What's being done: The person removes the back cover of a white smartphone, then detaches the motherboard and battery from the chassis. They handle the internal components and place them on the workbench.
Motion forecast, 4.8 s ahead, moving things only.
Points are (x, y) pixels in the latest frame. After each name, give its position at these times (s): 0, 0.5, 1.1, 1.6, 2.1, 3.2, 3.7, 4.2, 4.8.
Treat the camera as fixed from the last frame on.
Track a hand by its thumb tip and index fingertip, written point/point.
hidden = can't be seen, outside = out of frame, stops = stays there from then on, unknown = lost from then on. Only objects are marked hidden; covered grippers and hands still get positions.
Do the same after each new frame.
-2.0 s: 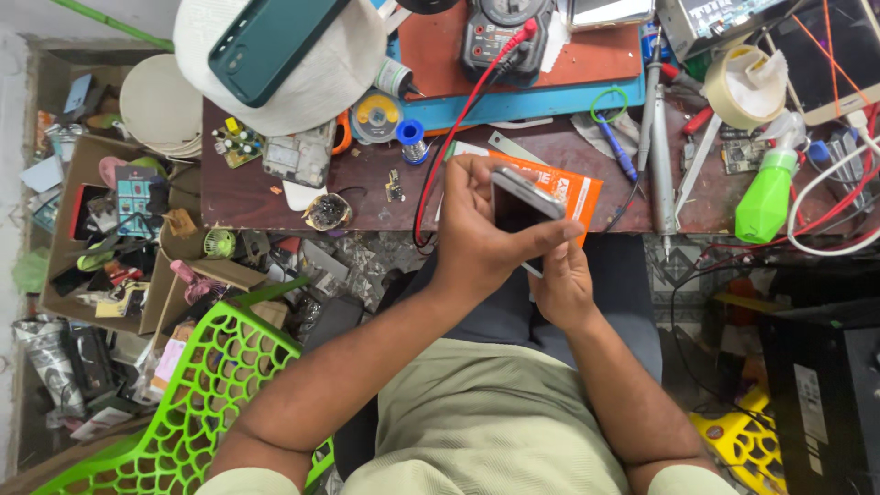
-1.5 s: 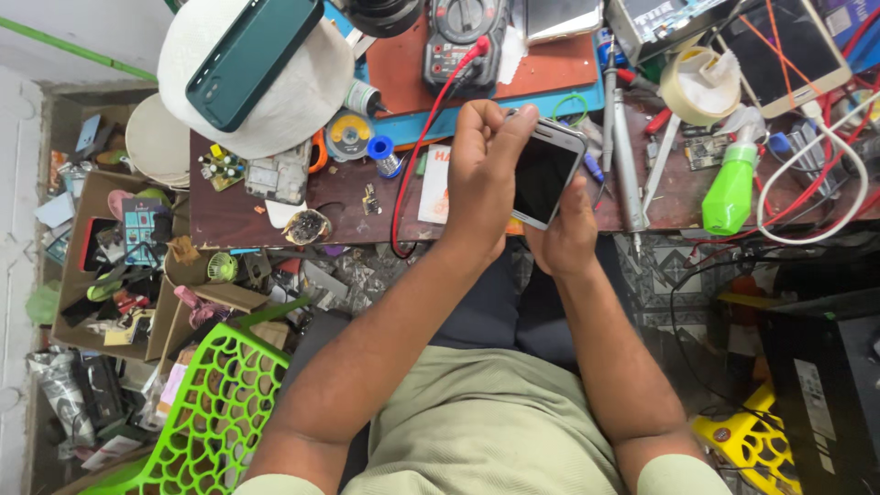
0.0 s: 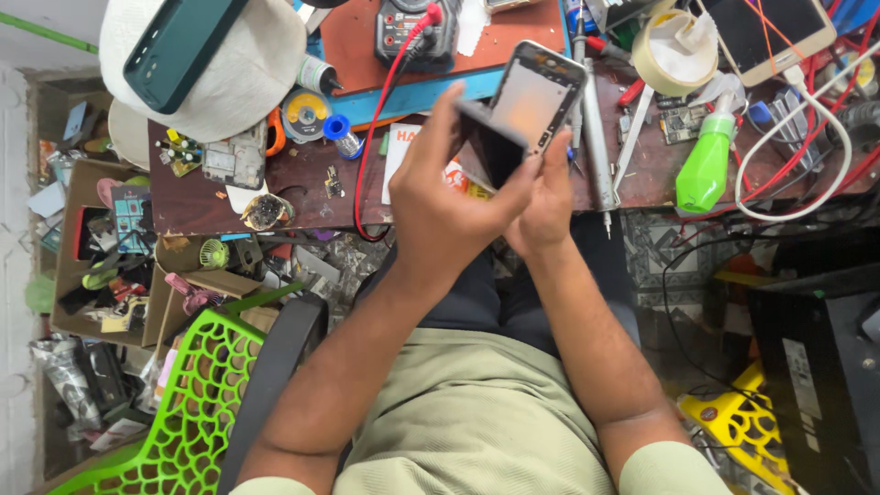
phone display panel with copper-coloured back: (488, 146) (407, 201) (367, 188) (432, 180) (497, 158) (497, 158) (459, 169) (358, 64) (358, 37)
white smartphone housing frame: (527, 110) (521, 128) (540, 120) (545, 147) (561, 166) (537, 184) (541, 178) (521, 180) (546, 170)
black phone chassis with motherboard: (528, 107) (521, 128) (540, 120) (545, 147) (561, 166) (537, 184) (541, 178) (521, 180) (546, 170)
left hand: (532, 162)/(454, 88) (418, 220)/(349, 149) (297, 174)/(363, 134) (429, 168)/(430, 137) (449, 149)/(457, 134) (478, 179)/(473, 181) (436, 183)/(433, 140) (351, 74)/(320, 26) (344, 34)/(332, 29)
right hand: (569, 132)/(506, 104) (569, 140)/(496, 116) (585, 131)/(523, 100) (559, 144)/(536, 134) (583, 157)/(548, 160) (560, 169)/(530, 166) (558, 165)/(523, 152) (538, 170)/(510, 151) (565, 170)/(547, 146)

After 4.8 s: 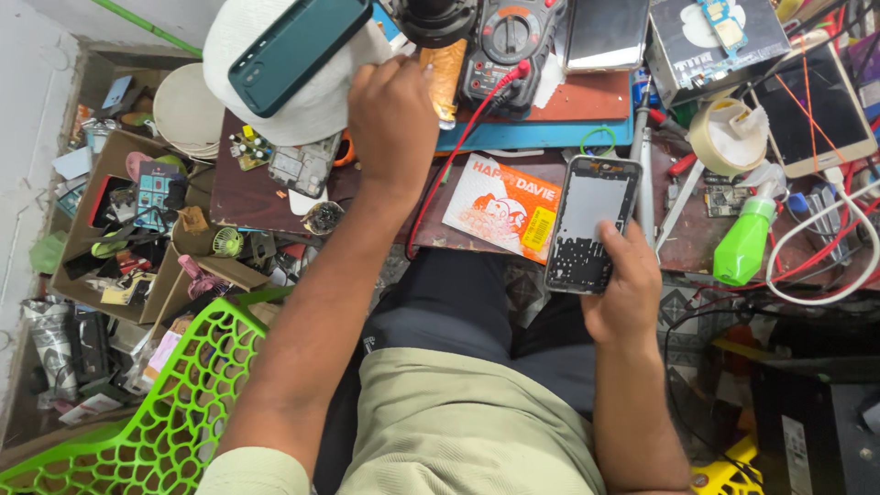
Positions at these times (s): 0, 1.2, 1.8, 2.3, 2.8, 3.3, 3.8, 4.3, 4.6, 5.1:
white smartphone housing frame: (593, 224) (539, 224) (530, 229) (528, 230) (545, 243) (547, 198) (544, 219) (528, 217) (529, 215) (544, 201)
black phone chassis with motherboard: (593, 224) (539, 224) (530, 229) (528, 230) (545, 243) (547, 198) (544, 223) (527, 222) (529, 219) (544, 201)
left hand: (428, 71)/(418, 64) (476, 200)/(516, 209) (470, 191)/(507, 206) (469, 189)/(503, 207) (501, 194)/(529, 205) (475, 158)/(509, 164) (530, 194)/(518, 213) (508, 177)/(520, 205) (509, 166)/(523, 197) (454, 160)/(492, 170)
right hand: (612, 227)/(596, 202) (584, 212)/(582, 191) (563, 222)/(553, 229) (554, 225)/(546, 227) (564, 227)/(572, 208) (600, 179)/(584, 178) (517, 220)/(546, 208) (505, 215)/(543, 214) (501, 217)/(541, 207) (619, 197)/(598, 186)

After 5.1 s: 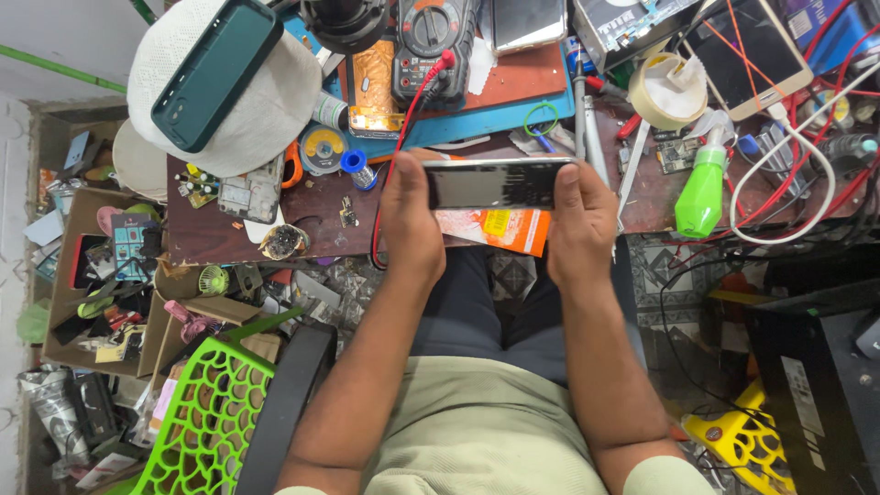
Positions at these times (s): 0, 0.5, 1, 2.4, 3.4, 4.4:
white smartphone housing frame: (495, 184) (516, 189) (501, 198) (506, 199) (495, 188) (516, 251)
black phone chassis with motherboard: (495, 184) (516, 191) (501, 198) (506, 199) hidden (537, 250)
left hand: (398, 159)/(441, 163) (508, 174)/(497, 171) (467, 137)/(495, 163) (451, 134)/(481, 148) (483, 168)/(488, 180) (429, 271)/(425, 211)
right hand: (567, 167)/(545, 159) (526, 182)/(528, 164) (501, 175)/(496, 175) (494, 179)/(505, 170) (490, 180)/(493, 154) (509, 247)/(519, 259)

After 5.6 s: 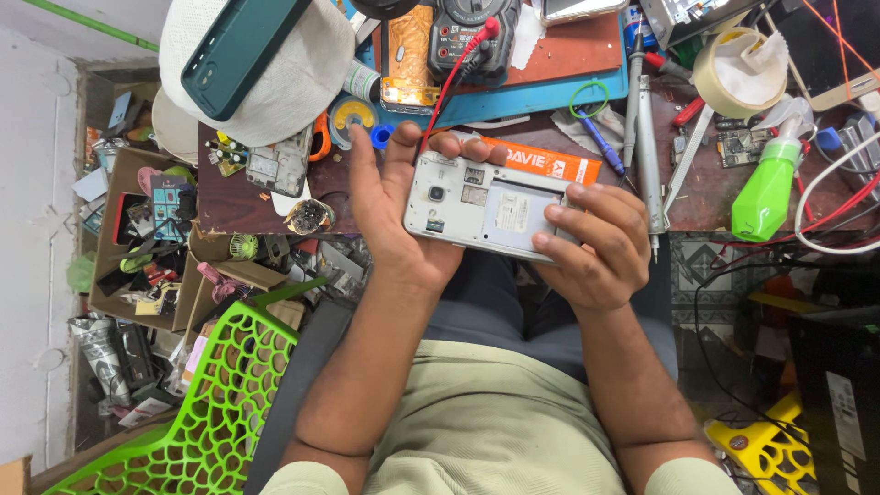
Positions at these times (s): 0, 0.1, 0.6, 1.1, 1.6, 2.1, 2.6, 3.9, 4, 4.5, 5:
white smartphone housing frame: (498, 209) (506, 208) (534, 183) (536, 221) (525, 206) (511, 152) (579, 142) (565, 168) (552, 170) (505, 139) (554, 130)
black phone chassis with motherboard: (512, 212) (506, 208) (534, 183) (536, 221) (525, 206) (511, 152) (579, 142) (565, 168) (552, 170) (505, 139) (554, 130)
left hand: (355, 136)/(414, 136) (413, 138)/(453, 148) (471, 170)/(486, 154) (510, 179)/(523, 187) (496, 145)/(517, 167) (445, 125)/(485, 120) (488, 165)/(519, 157) (475, 157)/(507, 164) (475, 157)/(505, 160) (438, 138)/(480, 135) (477, 133)/(517, 129)
right hand: (524, 228)/(539, 237) (531, 216)/(556, 214) (608, 174)/(573, 164) (552, 185)/(539, 179) (526, 166)/(519, 162) (536, 181)/(538, 151) (590, 162)/(590, 133) (523, 174)/(536, 163) (515, 177)/(526, 166) outside outside

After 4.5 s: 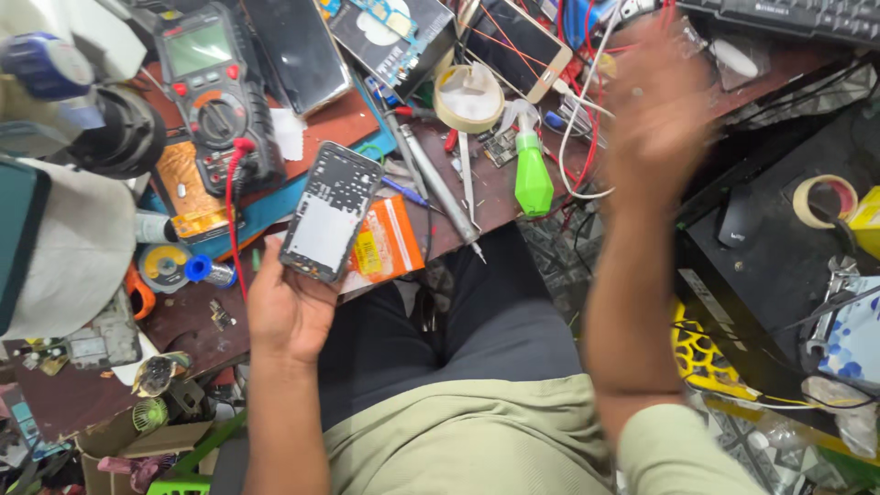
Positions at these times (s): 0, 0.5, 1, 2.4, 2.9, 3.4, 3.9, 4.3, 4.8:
white smartphone housing frame: (330, 212) (364, 189) (353, 218) (325, 297) (288, 289) (306, 270) (342, 227) (359, 227) (356, 235)
black phone chassis with motherboard: (330, 212) (379, 183) (378, 208) (360, 282) (316, 274) (328, 258) (357, 218) (367, 224) (359, 232)
left hand: (267, 238)/(305, 218) (300, 219)/(334, 200) (329, 281)/(347, 263) (226, 273)/(302, 228) (178, 281)/(245, 217) (213, 247)/(278, 213) (382, 292)/(341, 230) (392, 268)/(369, 231) (379, 274)/(358, 240)
right hand: (610, 57)/(650, 13) (695, 17)/outside (353, 237)/(347, 225) (333, 289)/(331, 297) (349, 267)/(314, 254) (353, 260)/(321, 251) (393, 234)/(370, 227) (403, 228)/(380, 229) (386, 239)/(359, 226)

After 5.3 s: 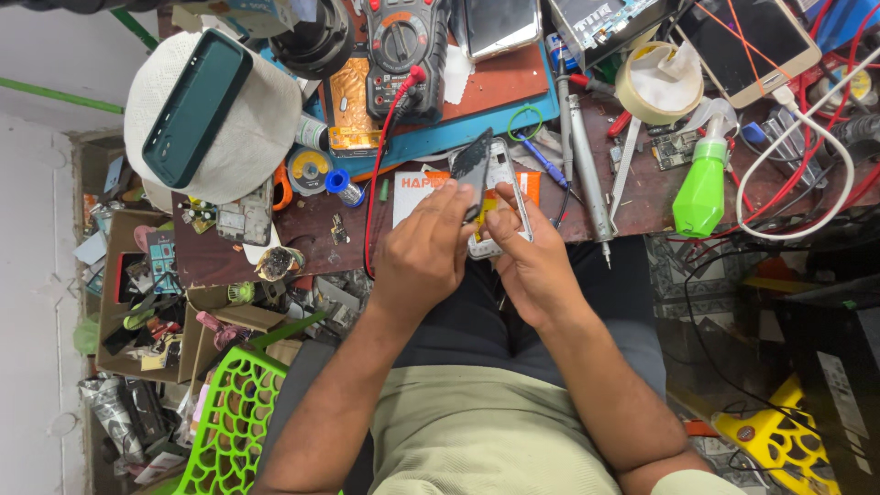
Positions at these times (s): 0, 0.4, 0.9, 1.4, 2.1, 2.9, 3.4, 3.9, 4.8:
white smartphone housing frame: (498, 199) (485, 197) (518, 197) (520, 200) (519, 199) (511, 211) (585, 168) (551, 187) (479, 214)
black phone chassis with motherboard: (469, 176) (434, 169) (398, 219) (422, 221) (454, 216) stops
left hand: (468, 222)/(461, 187) (403, 213)/(403, 182) (334, 232)/(372, 223) (419, 229)/(368, 193) (426, 220)/(416, 210) (474, 183)/(465, 183) (505, 79)/(500, 87) (468, 133)/(456, 143) (446, 226)/(437, 175)
right hand: (499, 217)/(496, 189) (497, 218)/(491, 188) (548, 204)/(530, 189) (548, 203)/(540, 184) (552, 197)/(543, 180) (541, 212)/(533, 191) (616, 182)/(624, 151) (594, 190)/(587, 163) (525, 211)/(526, 183)

